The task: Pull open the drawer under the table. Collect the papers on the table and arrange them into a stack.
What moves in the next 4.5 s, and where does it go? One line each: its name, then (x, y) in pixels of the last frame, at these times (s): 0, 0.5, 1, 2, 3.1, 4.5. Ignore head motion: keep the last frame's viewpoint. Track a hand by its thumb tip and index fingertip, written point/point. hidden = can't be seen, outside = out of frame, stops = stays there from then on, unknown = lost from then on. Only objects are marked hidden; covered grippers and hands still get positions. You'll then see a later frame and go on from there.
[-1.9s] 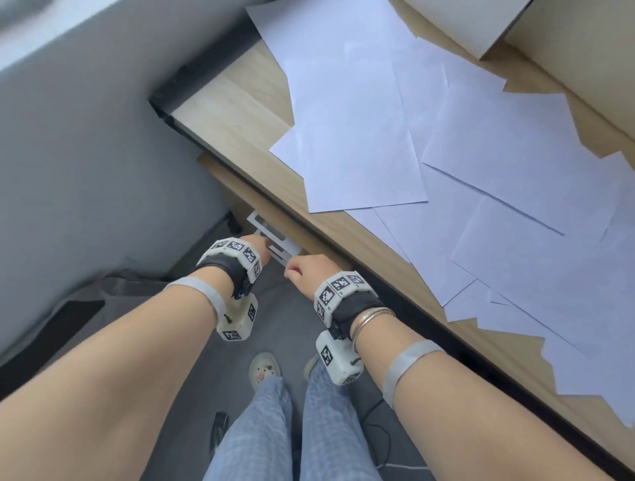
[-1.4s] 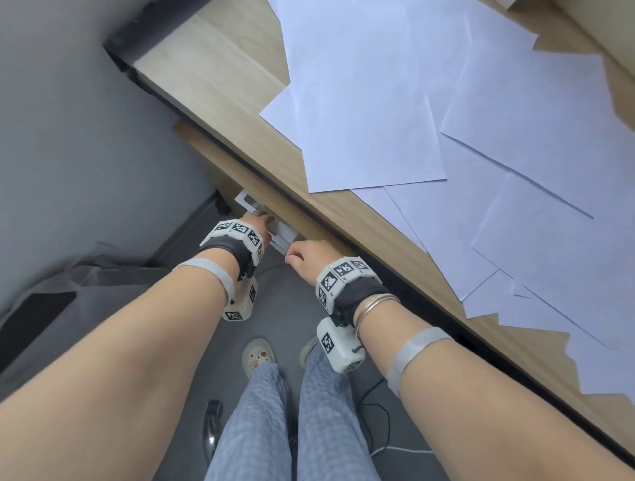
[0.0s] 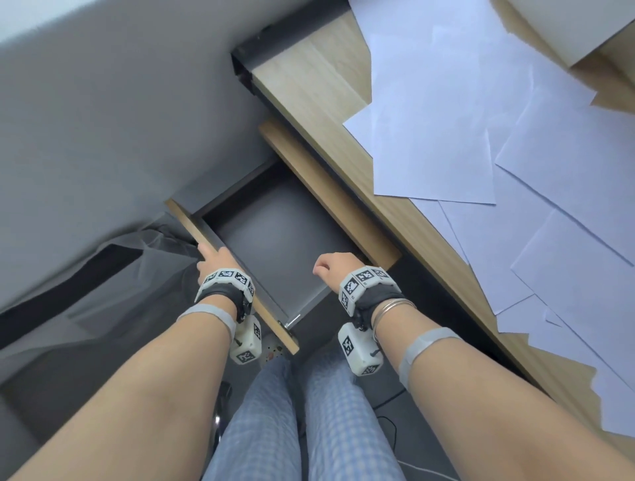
gray drawer with wooden front: (273, 250) (255, 262) (278, 276) (278, 276) (278, 276) hidden
white paper stack: (431, 119) (431, 119) (431, 119) (431, 119) (452, 109) (524, 146)
pair of white paper sheets: (575, 169) (575, 169) (575, 169) (575, 169) (575, 169) (598, 201)
left hand: (240, 280)/(227, 266) (198, 311)/(187, 295) (200, 296)/(195, 284) (419, 160)/(419, 158) (437, 101)/(430, 102) (510, 104)/(505, 92)
right hand: (319, 266)/(315, 271) (304, 271)/(299, 277) (302, 280)/(299, 286) (489, 169)/(470, 173) (505, 129)/(525, 123) (587, 165)/(607, 135)

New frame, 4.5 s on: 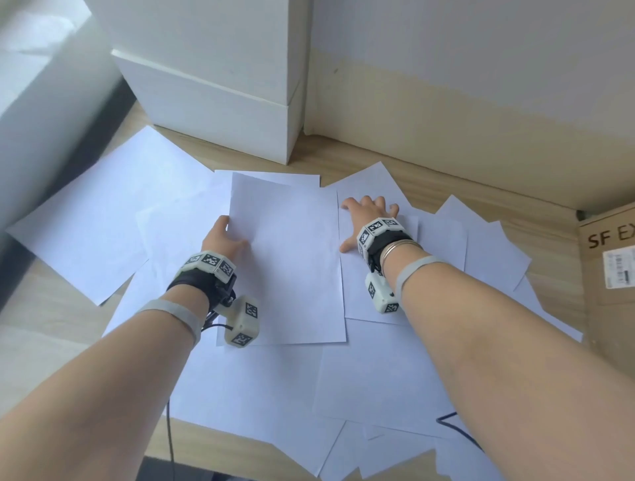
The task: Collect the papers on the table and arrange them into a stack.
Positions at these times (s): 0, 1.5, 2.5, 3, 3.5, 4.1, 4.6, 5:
white paper stack: (285, 260) (323, 294) (320, 292) (321, 293) (320, 296) (297, 291) (325, 289) (324, 283)
pair of white paper sheets: (377, 260) (411, 293) (440, 231) (485, 213) (535, 187) (364, 287) hidden hidden
few white paper sheets: (397, 372) (397, 372) (397, 372) (397, 372) (397, 372) (397, 372) (397, 372) (422, 327)
left hand: (242, 244)/(237, 228) (290, 267)/(286, 247) (283, 264)/(281, 246) (282, 261)/(279, 244) (285, 259)/(282, 243) (285, 263)/(284, 248) (293, 268)/(285, 249) (292, 265)/(285, 245)
right hand: (341, 250)/(346, 208) (438, 292)/(446, 286) (498, 261)/(503, 243) (549, 250)/(549, 235) (586, 233)/(601, 225) (423, 286)/(421, 275) (380, 281)/(385, 288) (408, 309)/(408, 265)

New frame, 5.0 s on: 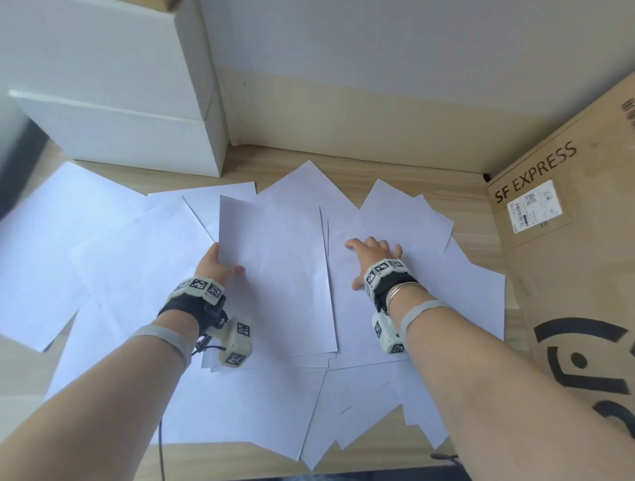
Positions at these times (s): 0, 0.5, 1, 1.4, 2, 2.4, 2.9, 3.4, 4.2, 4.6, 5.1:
white paper stack: (275, 280) (283, 282) (315, 290) (323, 299) (320, 297) (315, 293) (325, 296) (337, 262) (332, 236) (329, 232) (316, 209)
few white paper sheets: (367, 298) (384, 320) (425, 330) (430, 346) (449, 325) (442, 301) hidden hidden hidden hidden hidden
left hand: (240, 268)/(231, 252) (249, 269)/(242, 253) (287, 271)/(283, 255) (295, 277)/(292, 262) (294, 275)/(288, 260) (284, 271)/(279, 255) (292, 267)/(279, 260) (308, 266)/(306, 233) (306, 242)/(295, 208) (299, 244)/(292, 213) (284, 229)/(280, 225)
right hand: (356, 286)/(350, 247) (367, 282)/(366, 269) (452, 308)/(465, 322) (463, 335)/(480, 337) (505, 313)/(502, 297) (490, 282)/(481, 271) (391, 281)/(386, 261) (372, 262)/(402, 254) (365, 243)/(372, 229) (364, 236)/(373, 222) (350, 245)/(352, 242)

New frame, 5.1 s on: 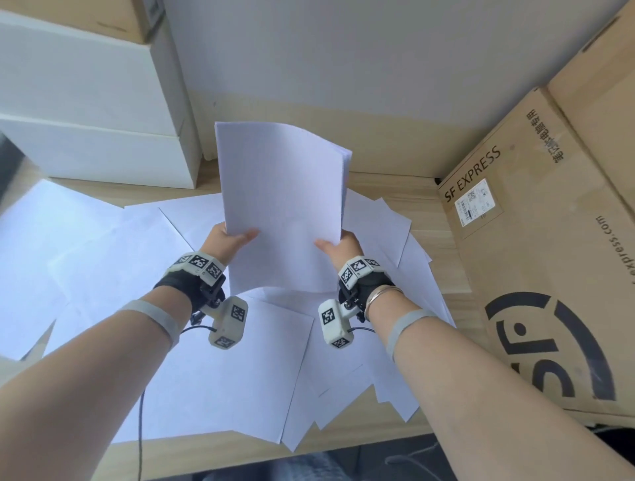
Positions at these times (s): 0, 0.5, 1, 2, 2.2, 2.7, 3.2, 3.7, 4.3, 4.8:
white paper stack: (284, 210) (203, 244) (166, 283) (240, 283) (244, 286) (249, 291) (242, 294) (253, 296) (271, 283) (289, 285)
few white paper sheets: (233, 367) (233, 367) (224, 389) (325, 304) (326, 305) (341, 281) (321, 264) hidden hidden hidden
few white paper sheets: hidden hidden hidden hidden hidden hidden hidden (370, 301) (370, 301) (383, 308)
left hand: (256, 229)/(253, 226) (167, 258)/(164, 258) (128, 305)/(122, 305) (207, 292)/(206, 293) (213, 294)/(211, 294) (218, 295)/(214, 292) (221, 298)/(213, 295) (226, 291)/(212, 297) (240, 291)/(237, 285) (262, 290)/(261, 287)
right hand: (316, 241)/(319, 239) (263, 265)/(266, 272) (249, 321)/(244, 291) (342, 293)/(360, 282) (344, 298)/(355, 287) (385, 266)/(379, 252) (372, 259)/(367, 253) (306, 279)/(300, 271) (373, 284)/(373, 270) (390, 314)/(407, 276)

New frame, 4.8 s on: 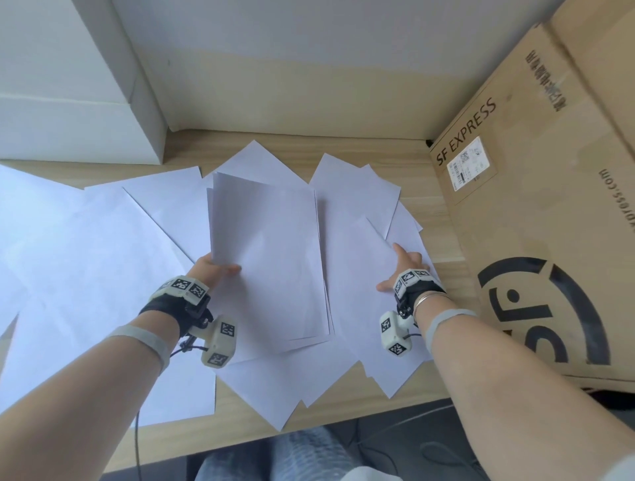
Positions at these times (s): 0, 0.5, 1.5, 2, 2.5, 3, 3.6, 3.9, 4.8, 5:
white paper stack: (268, 263) (267, 257) (249, 246) (240, 252) (239, 261) (248, 271) (252, 200) (243, 154) (246, 174) (252, 181)
few white paper sheets: (365, 283) (371, 267) (337, 233) (345, 215) (335, 221) (255, 254) hidden hidden hidden hidden
left hand: (239, 270)/(238, 267) (237, 265)/(237, 261) (219, 253)/(218, 248) (211, 258)/(207, 255) (210, 266)/(205, 262) (219, 259)/(215, 258) (221, 228)/(218, 218) (205, 182)/(197, 163) (208, 173)/(187, 135) (219, 211)/(217, 182)
right hand: (378, 288)/(395, 247) (390, 252)/(403, 252) (358, 234)/(366, 227) (394, 218)/(406, 185) (390, 208)/(385, 203) (302, 230)/(314, 209) (295, 207)/(300, 206) (296, 165)/(304, 165) (279, 152)/(302, 115) (280, 182)/(292, 169)

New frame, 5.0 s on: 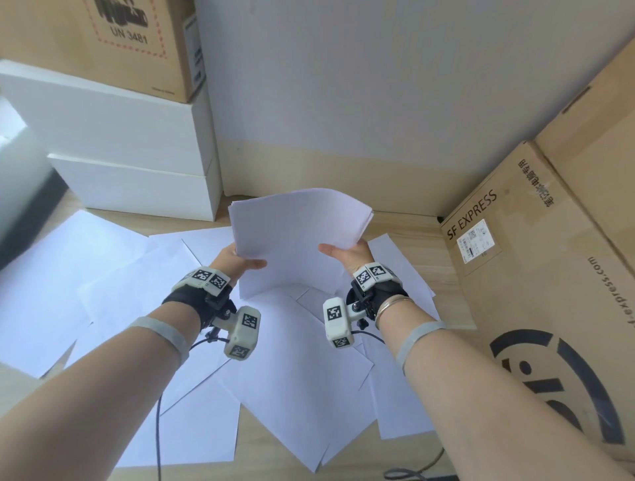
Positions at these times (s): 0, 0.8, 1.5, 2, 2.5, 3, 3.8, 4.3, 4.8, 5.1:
white paper stack: (296, 243) (293, 248) (306, 273) (321, 302) (324, 306) (316, 311) (313, 315) (308, 316) (288, 317) (303, 319)
white paper sheet: (397, 377) (397, 377) (397, 377) (397, 377) (416, 354) (412, 348) (411, 350) (421, 332) (353, 314) (320, 315)
left hand: (266, 265)/(265, 241) (265, 270)/(257, 246) (283, 293)/(278, 281) (290, 307)/(292, 300) (294, 313)/(296, 309) (285, 316)/(287, 314) (283, 321)/(286, 318) (278, 324)/(280, 320) (281, 322)/(277, 318) (288, 318)/(278, 317)
right hand: (319, 246)/(329, 235) (318, 273)/(323, 270) (334, 291)/(342, 288) (391, 327)/(388, 324) (410, 360)/(441, 341) (413, 359)/(449, 342) (417, 361)/(452, 351) (460, 338)/(463, 337) (382, 318)/(382, 316) (343, 318)/(344, 316)

